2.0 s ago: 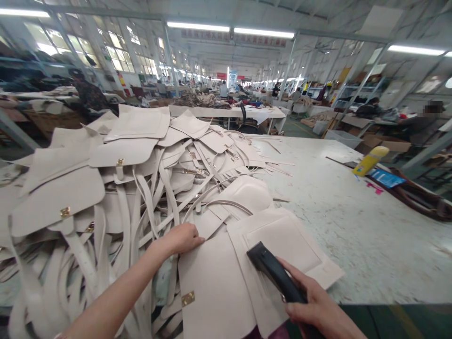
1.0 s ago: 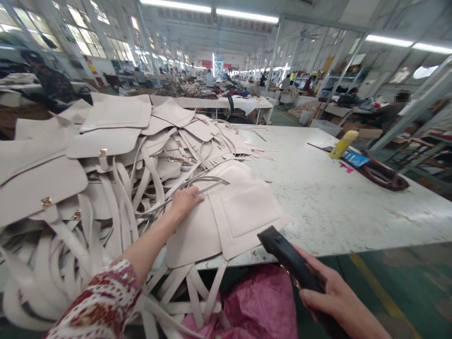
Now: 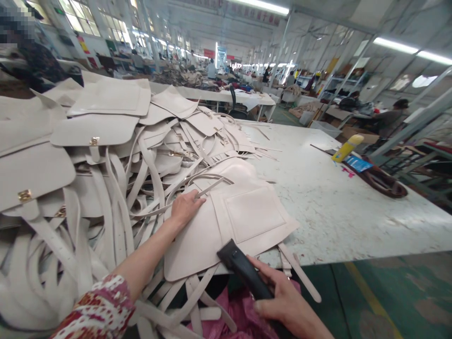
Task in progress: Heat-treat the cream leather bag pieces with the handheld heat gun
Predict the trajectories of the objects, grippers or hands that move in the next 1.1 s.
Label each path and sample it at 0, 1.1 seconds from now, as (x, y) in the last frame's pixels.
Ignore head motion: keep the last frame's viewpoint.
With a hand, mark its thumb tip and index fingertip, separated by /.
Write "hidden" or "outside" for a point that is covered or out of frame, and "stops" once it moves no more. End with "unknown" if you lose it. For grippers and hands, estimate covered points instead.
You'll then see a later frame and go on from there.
black handheld heat gun with hose: (247, 273) (321, 242)
cream leather bag piece with straps: (225, 224) (218, 230)
left hand: (202, 199)/(196, 200) (285, 248)/(288, 237)
right hand: (261, 313)/(245, 257) (326, 252)/(315, 224)

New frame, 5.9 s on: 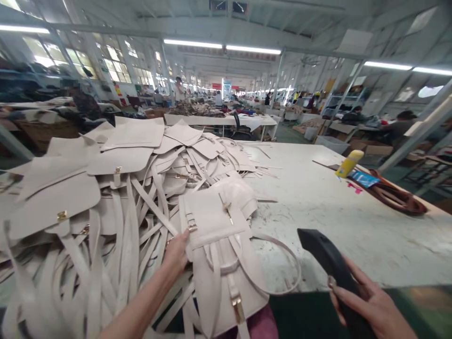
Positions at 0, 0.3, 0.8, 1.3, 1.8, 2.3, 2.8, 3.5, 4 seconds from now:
black handheld heat gun with hose: (332, 264) (286, 255) (287, 240) (252, 245) (223, 253) (227, 273) (247, 216) (211, 205) (198, 211)
cream leather bag piece with straps: (220, 247) (219, 247) (219, 245) (212, 250) (207, 253) (209, 266) (215, 258) (207, 256) (203, 260)
left hand: (193, 230)/(196, 226) (196, 243)/(195, 236) (197, 246)/(196, 235) (191, 242)/(199, 240) (185, 240)/(200, 239) (189, 252)/(196, 249) (200, 243)/(195, 226) (194, 240)/(193, 225) (196, 240)/(196, 230)
right hand: (330, 282)/(332, 255) (289, 272)/(287, 245) (288, 250)/(284, 236) (256, 266)/(256, 237) (224, 281)/(223, 243) (235, 309)/(231, 264) (241, 215)/(240, 202) (209, 209)/(206, 198) (193, 215)/(193, 200)

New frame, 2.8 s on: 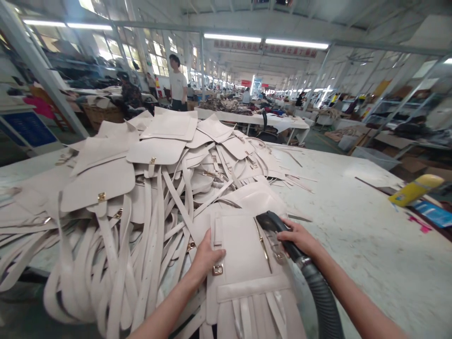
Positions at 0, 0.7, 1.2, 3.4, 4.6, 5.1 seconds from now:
black handheld heat gun with hose: (284, 234) (244, 213) (227, 217) outside (340, 312) (341, 283)
cream leather bag piece with straps: (247, 282) (245, 278) (243, 282) (157, 133) stops
cream leather bag piece with straps: (258, 198) (258, 198) (258, 198) (233, 254) (224, 269) (231, 285)
left hand: (226, 252)/(220, 230) (219, 247)/(218, 229) (220, 246)/(221, 234) (239, 235)/(245, 227) (291, 301)/(295, 291) outside
right hand: (277, 232)/(274, 214) (242, 218)/(237, 202) (224, 221)/(222, 202) outside (347, 333)/(333, 292) (344, 297)/(333, 263)

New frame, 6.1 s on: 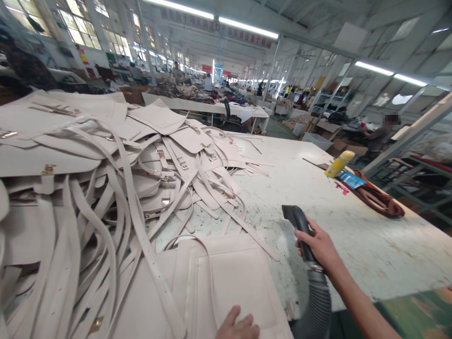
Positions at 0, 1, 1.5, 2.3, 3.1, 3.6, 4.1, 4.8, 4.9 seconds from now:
black handheld heat gun with hose: (302, 229) (282, 247) (294, 254) (284, 252) (267, 262) (255, 269) (248, 240) (274, 281) (270, 309)
cream leather bag piece with straps: (193, 295) (196, 286) (206, 291) (206, 283) (232, 289) (217, 293) (218, 290) (220, 259) (220, 255)
right hand: (292, 231)/(298, 215) (279, 250)/(271, 230) (293, 265)/(297, 242) (289, 259)/(280, 240) unknown

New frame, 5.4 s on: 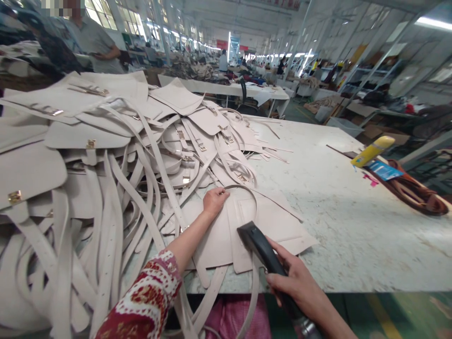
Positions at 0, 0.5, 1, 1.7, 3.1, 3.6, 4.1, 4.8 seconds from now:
black handheld heat gun with hose: (266, 252) (268, 253) (285, 311) (274, 300) (359, 291) (326, 272) (322, 259) (313, 243)
cream leather bag piece with straps: (237, 231) (235, 231) (233, 232) (234, 231) (236, 226) (233, 225) (235, 221) (237, 223)
left hand: (228, 194)/(227, 197) (228, 197)/(227, 193) (242, 268)/(245, 270) (245, 262)/(242, 266) (283, 255)/(287, 242) (296, 242)/(305, 239) (291, 236)/(298, 229) (281, 233)/(286, 213)
right hand: (274, 287)/(265, 243) (272, 278)/(271, 238) outside/(283, 298) outside/(274, 288) (355, 318)/(364, 286) (338, 297)/(331, 264) (334, 283)/(324, 251) (319, 260)/(312, 233)

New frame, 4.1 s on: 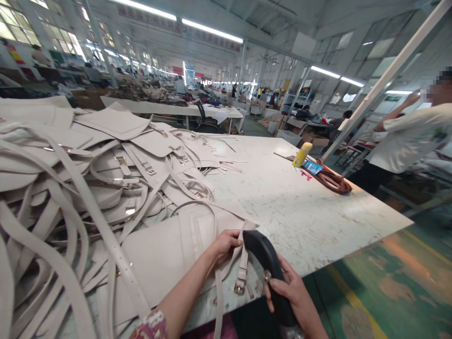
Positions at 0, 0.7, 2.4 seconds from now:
black handheld heat gun with hose: (267, 260) (257, 247) (287, 283)
cream leather bag piece with straps: (185, 247) (186, 249) (206, 262)
left hand: (243, 246)/(250, 237) (233, 246)/(238, 224) (154, 262)/(151, 255)
right hand: (274, 280)/(270, 252) (258, 263)/(258, 238) (280, 332)/(288, 276)

